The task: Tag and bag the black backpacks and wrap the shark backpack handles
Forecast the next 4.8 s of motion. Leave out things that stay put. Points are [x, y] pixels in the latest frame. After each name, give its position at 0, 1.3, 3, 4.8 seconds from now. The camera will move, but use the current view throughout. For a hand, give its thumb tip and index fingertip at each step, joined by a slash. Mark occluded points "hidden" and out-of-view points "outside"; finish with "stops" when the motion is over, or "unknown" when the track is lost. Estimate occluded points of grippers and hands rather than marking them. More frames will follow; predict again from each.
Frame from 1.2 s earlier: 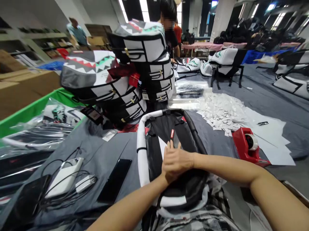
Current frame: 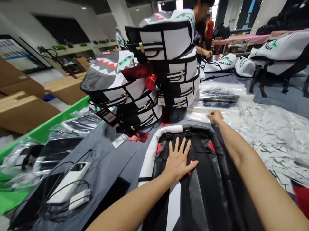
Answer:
black backpack with white trim: [188, 183] [191, 196] [191, 196] [189, 203]
clear plastic bag: [212, 106] [202, 138] [196, 119] [188, 210]
left hand: [197, 161]/[191, 140] [170, 164]/[162, 144] [158, 145]/[158, 144] outside/[161, 221]
right hand: [207, 115]/[209, 117] [183, 141]/[196, 145] [212, 140]/[210, 141] outside

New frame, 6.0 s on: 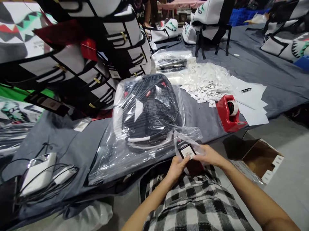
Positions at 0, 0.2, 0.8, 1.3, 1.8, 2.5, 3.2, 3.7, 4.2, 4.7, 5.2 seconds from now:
clear plastic bag: [145, 125] [145, 125] [144, 124] [154, 119] [150, 122] [158, 123] [154, 126] [163, 124] [159, 124] [158, 124] [157, 122]
black and red hang tags: [188, 155] [193, 157] [187, 135] [181, 116] hidden hidden hidden hidden hidden hidden hidden
left hand: [191, 156]/[193, 157] [193, 163]/[189, 165] [191, 155]/[189, 156] [179, 126]/[184, 120] unknown
right hand: [191, 157]/[193, 157] [192, 154]/[194, 155] [205, 171]/[202, 171] [198, 103]/[192, 104] [201, 134]/[193, 128] [209, 140]/[217, 147] [220, 151]/[227, 159] [204, 133]/[209, 139] [204, 129]/[209, 132] [211, 140]/[214, 131] [215, 129]/[211, 132]

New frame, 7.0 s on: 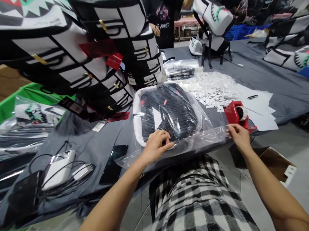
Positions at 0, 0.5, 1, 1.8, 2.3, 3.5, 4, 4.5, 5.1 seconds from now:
left hand: [174, 142]/[168, 146] [174, 143]/[166, 147] [174, 143]/[166, 147] [174, 142]/[168, 146] [174, 142]/[168, 146] [145, 144]/[144, 147] [145, 143]/[144, 146] [145, 142]/[145, 145] [146, 142]/[148, 142]
right hand: [229, 125]/[228, 126] [247, 120]/[247, 126] [250, 120]/[250, 126] [183, 143]/[190, 142] [183, 143]/[189, 137] [253, 126]/[257, 130] [248, 120]/[255, 127] [237, 132]/[246, 139] [150, 144]/[154, 139]

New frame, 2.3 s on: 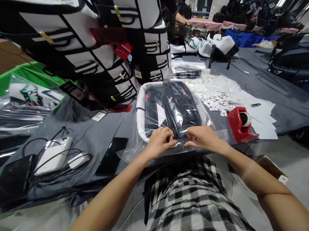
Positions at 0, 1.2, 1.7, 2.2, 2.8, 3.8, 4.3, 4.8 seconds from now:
black backpack with white trim: [170, 111] [170, 111] [170, 111] [170, 111] [170, 111] [174, 114] [141, 113] hidden
clear plastic bag: [171, 119] [172, 120] [173, 120] [173, 119] [170, 120] [177, 115] [148, 111] hidden
left hand: [176, 141]/[170, 144] [147, 140]/[146, 143] [147, 138]/[146, 142] [147, 137]/[146, 141] [148, 137]/[149, 138] [153, 126]/[151, 123] [143, 159]/[130, 128] unknown
right hand: [185, 142]/[192, 137] [254, 133]/[257, 138] [249, 127]/[255, 134] [238, 137]/[246, 145] [153, 140]/[157, 135] unknown

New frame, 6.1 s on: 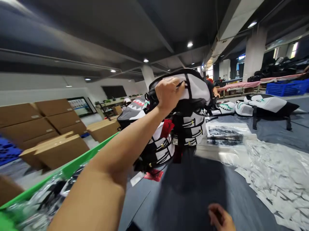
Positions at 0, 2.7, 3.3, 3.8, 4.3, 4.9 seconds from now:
shark-print backpack: [181, 93] outside outside stops

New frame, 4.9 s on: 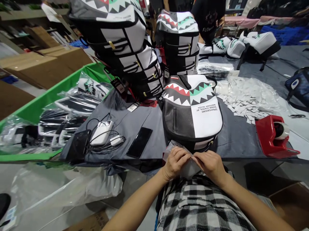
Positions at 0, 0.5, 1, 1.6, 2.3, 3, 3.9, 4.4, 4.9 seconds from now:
shark-print backpack: [191, 114] [191, 114] [191, 114] [192, 113] [192, 115] [198, 107] [199, 111] [195, 113] [196, 112]
white tissue paper sheet: [184, 160] [198, 161] [201, 153] [195, 157] [193, 157] [202, 139] [208, 147] [202, 150] [204, 150]
left hand: [188, 159]/[191, 157] [186, 158]/[193, 160] [187, 157]/[194, 154] [185, 158]/[186, 156] [180, 156]/[185, 156] [188, 137]/[188, 141] [193, 150]/[194, 151] [193, 156]/[194, 151] [193, 149]/[191, 150]
right hand: [194, 157]/[193, 157] [214, 153]/[215, 157] [217, 140]/[221, 144] [207, 154]/[202, 150] [203, 156]/[202, 153] [215, 140]/[218, 140] [221, 140]/[219, 145] [215, 148]/[212, 144] [214, 143]/[213, 144]

